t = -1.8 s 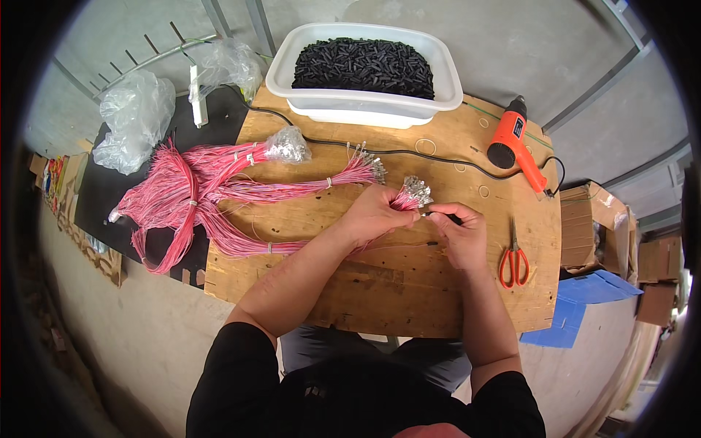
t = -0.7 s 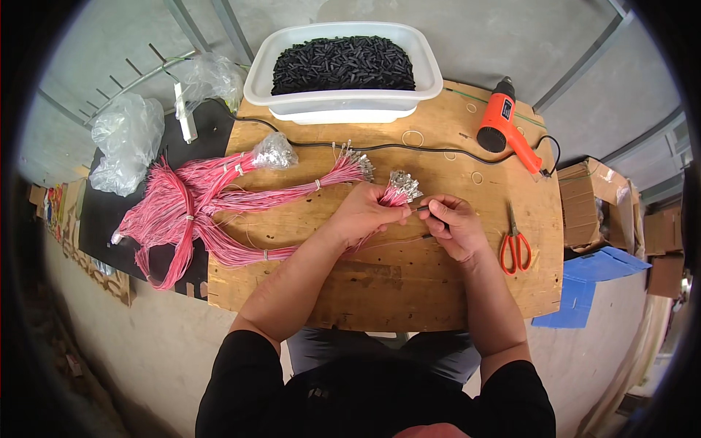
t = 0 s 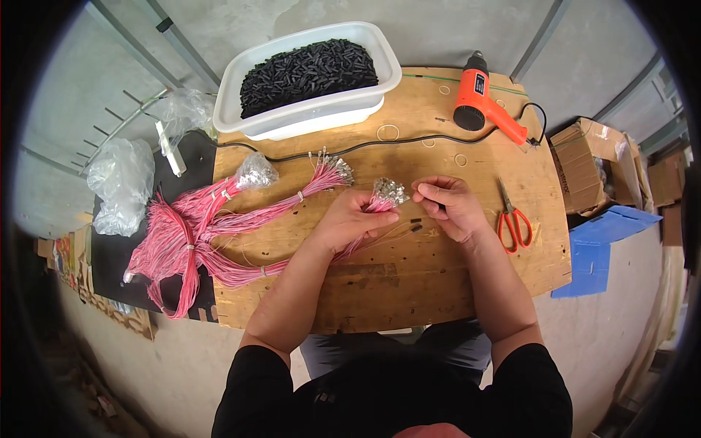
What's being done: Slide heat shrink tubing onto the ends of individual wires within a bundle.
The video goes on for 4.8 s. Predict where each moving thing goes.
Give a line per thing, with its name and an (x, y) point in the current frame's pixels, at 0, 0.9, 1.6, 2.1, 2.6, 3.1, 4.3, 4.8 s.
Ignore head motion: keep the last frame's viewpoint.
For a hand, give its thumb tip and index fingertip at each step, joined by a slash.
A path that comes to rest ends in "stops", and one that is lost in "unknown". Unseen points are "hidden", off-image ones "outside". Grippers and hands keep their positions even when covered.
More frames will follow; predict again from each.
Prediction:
pink wire bundle with metal terminals: (382, 201) (371, 194) (391, 214) (395, 208) (380, 194) stops
left hand: (396, 218)/(394, 215) (384, 207)/(385, 205) (397, 227)/(387, 217) (401, 219)/(387, 213) (398, 210)/(394, 212) stops
right hand: (422, 186)/(416, 185) (427, 182)/(419, 181) (431, 225)/(426, 219) (427, 218)/(427, 213) (423, 207)/(420, 201) (403, 210)/(402, 201) (411, 208)/(409, 200) (413, 207)/(413, 200)

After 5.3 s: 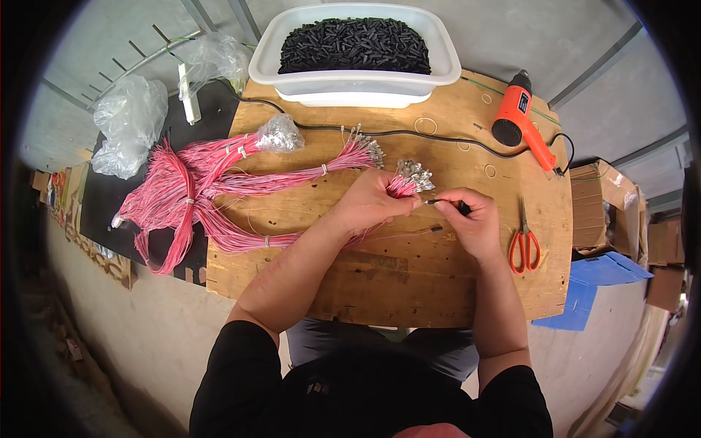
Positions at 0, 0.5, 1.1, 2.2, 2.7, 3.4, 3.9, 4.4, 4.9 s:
handful of black heat shrink tubes: (462, 208) (463, 213) (464, 220) (459, 222) (458, 222) hidden hidden (454, 200) (454, 203)
black heat shrink tube: (432, 201) (434, 199) (438, 196) (433, 198) (429, 200) (437, 223) hidden hidden hidden

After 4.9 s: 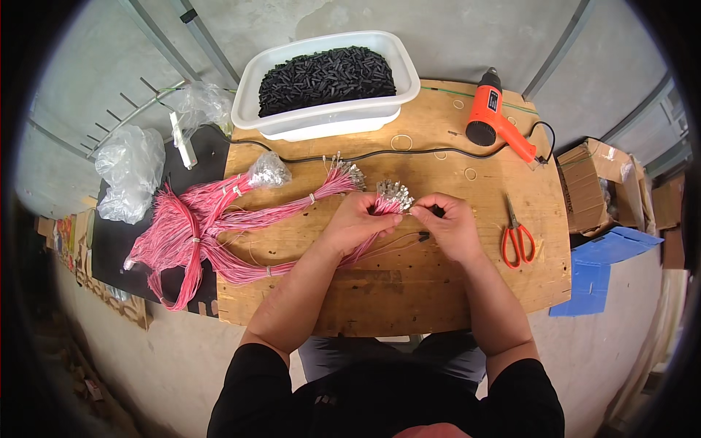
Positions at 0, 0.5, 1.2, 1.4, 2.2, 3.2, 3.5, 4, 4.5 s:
left hand: (400, 218)/(398, 213) (401, 216)/(399, 214) (398, 207)/(395, 210) (397, 206)/(394, 209) (397, 203)/(395, 207) (400, 207)/(398, 210) (398, 210)/(397, 211) (401, 212)/(399, 213) (402, 214)/(400, 215)
right hand: (414, 209)/(416, 211) (415, 213)/(416, 213) (440, 194)/(427, 188) (431, 200)/(423, 191) (419, 207)/(418, 200) (419, 204)/(418, 201) (424, 201)/(423, 198) (428, 199)/(421, 202) (425, 201)/(418, 204)

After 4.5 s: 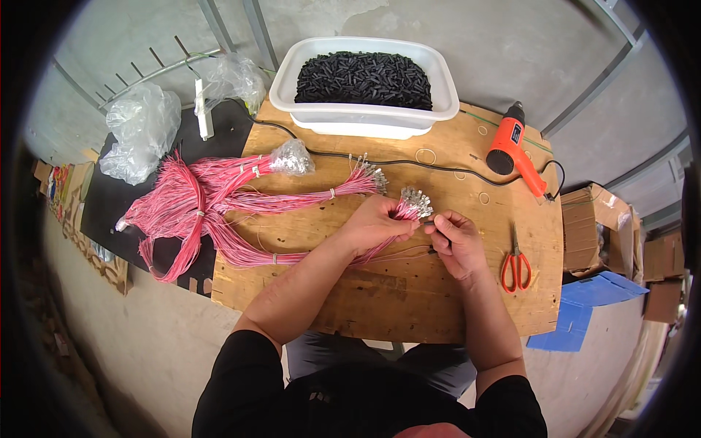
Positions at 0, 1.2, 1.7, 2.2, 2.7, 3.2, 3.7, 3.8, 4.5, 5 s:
handful of black heat shrink tubes: (447, 239) (450, 234) (444, 241) (447, 234) (454, 230) (462, 233) (453, 235) (451, 237) (453, 224) (456, 224)
black heat shrink tube: (429, 222) (429, 241) hidden hidden hidden hidden hidden hidden hidden hidden
right hand: (441, 215)/(433, 218) (439, 236)/(436, 229) (437, 235)/(437, 234) (435, 235)/(437, 231) (431, 228)/(433, 225) (459, 209)/(454, 200) (449, 214)/(438, 205) (443, 216)/(434, 207) (434, 222)/(437, 216) (436, 220)/(436, 214)

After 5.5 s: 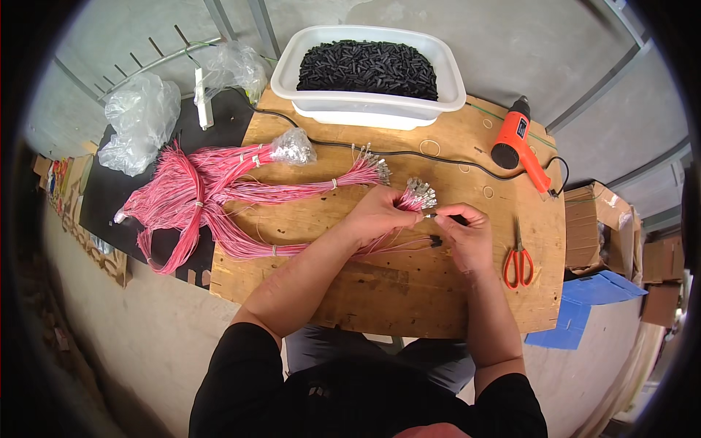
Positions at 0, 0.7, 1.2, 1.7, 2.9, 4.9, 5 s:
handful of black heat shrink tubes: (459, 220) (462, 218) (454, 228) (452, 230) (452, 234) (456, 217) (456, 217)
right hand: (438, 217)/(440, 212) (443, 216)/(445, 209) (453, 206)/(443, 207) (447, 209)/(439, 212) (440, 211)/(434, 207) stops

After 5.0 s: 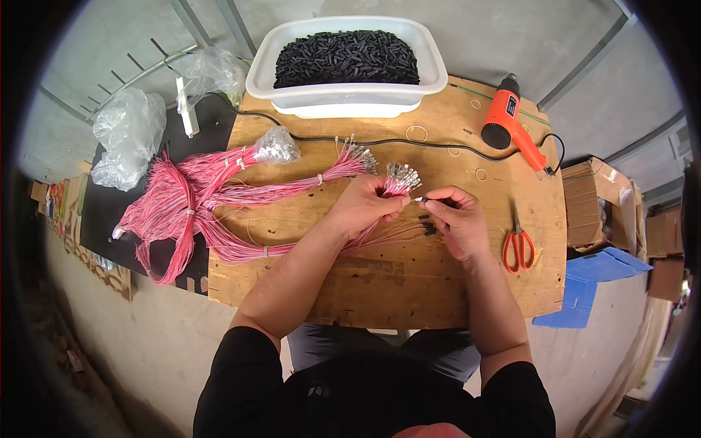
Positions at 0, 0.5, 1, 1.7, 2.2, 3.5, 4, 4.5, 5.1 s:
handful of black heat shrink tubes: (448, 204) (451, 203) (452, 205) (447, 217) (445, 222) (450, 207) (461, 207) (455, 210) hidden
black heat shrink tube: (424, 199) (423, 201) (423, 202) (429, 200) (424, 205) (423, 218) (423, 218) (423, 218) hidden
black heat shrink tube: hidden hidden hidden hidden hidden hidden hidden (487, 191) (462, 216)
right hand: (429, 202)/(429, 195) (431, 200)/(429, 194) (430, 200)/(428, 196) (441, 193)/(431, 194) (434, 198)/(426, 199) (427, 204)/(426, 203) (460, 185)/(448, 178) (458, 184)/(449, 187) (475, 216)/(483, 213)

